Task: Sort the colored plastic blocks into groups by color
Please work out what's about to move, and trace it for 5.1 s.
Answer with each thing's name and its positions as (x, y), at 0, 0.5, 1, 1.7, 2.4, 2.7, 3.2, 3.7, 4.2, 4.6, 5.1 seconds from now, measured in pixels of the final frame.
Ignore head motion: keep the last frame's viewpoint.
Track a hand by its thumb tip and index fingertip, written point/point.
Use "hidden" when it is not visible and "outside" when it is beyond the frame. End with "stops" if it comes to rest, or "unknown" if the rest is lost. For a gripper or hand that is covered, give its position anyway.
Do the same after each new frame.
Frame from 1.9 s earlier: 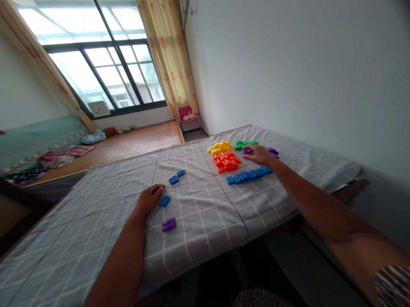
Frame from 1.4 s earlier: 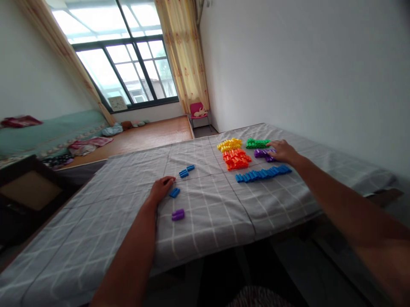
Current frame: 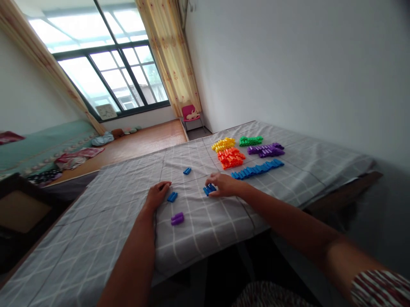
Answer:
blue plastic block: (209, 189) (235, 173) hidden hidden hidden hidden hidden hidden hidden hidden hidden
blue plastic block: (187, 171) (187, 171) (186, 174) (263, 160) hidden hidden hidden hidden hidden hidden hidden
blue plastic block: (172, 197) (172, 197) (172, 197) (172, 197) (172, 197) (173, 198) (246, 164) hidden hidden hidden hidden
purple plastic block: (177, 219) (177, 219) (177, 219) (177, 219) (177, 219) (177, 219) (177, 219) (177, 219) (177, 221) (230, 161) hidden
right hand: (211, 194)/(208, 185) (226, 178)/(224, 169) (186, 177)/(186, 172) (262, 165)/(254, 157) (198, 195)/(192, 192) (174, 202)/(172, 197) (249, 171)/(240, 161) (258, 169)/(248, 160) (184, 222)/(176, 228) (231, 166)/(229, 165) (259, 144)/(263, 143)

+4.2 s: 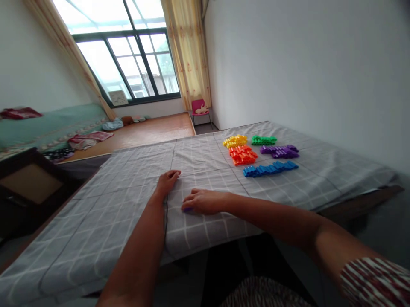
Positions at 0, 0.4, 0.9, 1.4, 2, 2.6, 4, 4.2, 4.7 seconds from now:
purple plastic block: (188, 208) (243, 157) hidden hidden hidden hidden hidden hidden hidden
bunch of blue blocks: (270, 170) (270, 170) (270, 170) (270, 170) (270, 170) (268, 168) (244, 167) (216, 164) (188, 165)
left hand: (180, 173)/(181, 173) (181, 173)/(181, 174) (180, 172)/(179, 173) (182, 174)/(180, 174) (256, 166)/(256, 160) (256, 177)/(253, 162) (237, 174)/(238, 165) (216, 171)/(214, 165) (181, 168)/(181, 163)
right hand: (195, 210)/(186, 214) (244, 162)/(241, 160) (273, 143)/(276, 143) (301, 137)/(292, 143) (295, 137)/(289, 140) (289, 141)/(284, 141) (245, 170)/(243, 164) (219, 170)/(217, 164) (245, 177)/(244, 171)

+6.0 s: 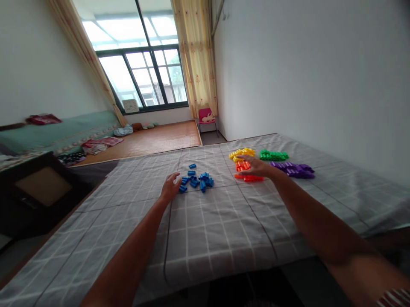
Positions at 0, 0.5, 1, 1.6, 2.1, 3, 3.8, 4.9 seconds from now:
bunch of orange blocks: (247, 172) (247, 170) (215, 173) (201, 170) (211, 174) (215, 173) (203, 173) (197, 166)
bunch of purple blocks: (294, 170) (294, 170) (294, 170) (294, 170) (294, 170) (294, 170) (294, 170) (264, 169)
left hand: (182, 178)/(183, 174) (242, 191)/(239, 173) (217, 180)/(215, 165) (185, 169)/(183, 162) (217, 183)/(217, 172) (212, 175)/(216, 171) (196, 170)/(196, 162) (260, 180)/(256, 161)

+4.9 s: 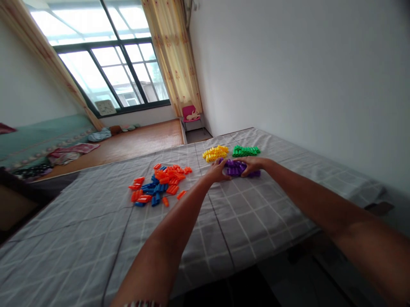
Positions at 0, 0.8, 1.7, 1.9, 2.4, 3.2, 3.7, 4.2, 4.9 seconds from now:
bunch of purple blocks: (236, 168) (149, 183) (156, 176) (156, 176) (156, 176) hidden hidden hidden hidden
bunch of yellow blocks: (215, 153) (215, 153) (215, 153) (215, 153) (219, 154) (149, 179) (130, 190) (130, 190) hidden
bunch of green blocks: (246, 151) (246, 151) (246, 151) (245, 152) (235, 153) (170, 178) (170, 182) (170, 182) hidden
pile of mixed colored blocks: hidden hidden hidden hidden hidden (150, 192) (139, 193) (139, 193) (150, 184)
left hand: (231, 180)/(228, 160) (143, 186)/(142, 177) (211, 176)/(208, 161) (211, 169)/(206, 154) (218, 163)/(221, 149) (149, 181)/(154, 172) (128, 197)/(126, 186) (179, 188)/(182, 181) (154, 197)/(160, 192)
right hand: (244, 177)/(233, 162) (146, 172)/(152, 165) (257, 156)/(261, 142) (254, 160)/(252, 143) (241, 162)/(233, 148) (159, 182)/(161, 171) (153, 158)/(156, 156) (232, 170)/(232, 168) (189, 162)/(196, 158)

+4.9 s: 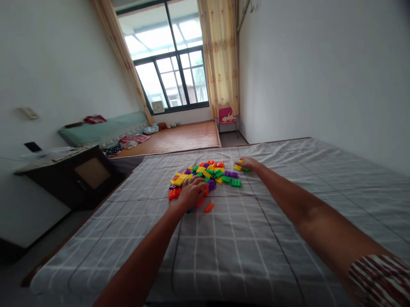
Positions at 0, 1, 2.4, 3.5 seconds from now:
left hand: (205, 191)/(209, 187) (170, 181)/(169, 176) (182, 173)/(184, 174) (198, 178)/(202, 178)

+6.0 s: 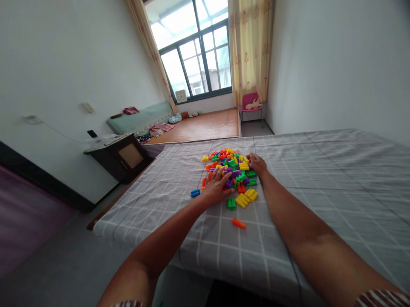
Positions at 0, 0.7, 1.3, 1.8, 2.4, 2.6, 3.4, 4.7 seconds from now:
pile of mixed colored blocks: (231, 174) (228, 177) (229, 179) (224, 183) (220, 177) (221, 174) (221, 176) (217, 176)
right hand: (251, 154)/(246, 158) (241, 159)/(240, 158) (240, 160)/(238, 159) (238, 162)/(236, 161) (230, 149)/(226, 156) (236, 165)/(238, 163) (238, 167)/(238, 159) (238, 178)/(235, 169)

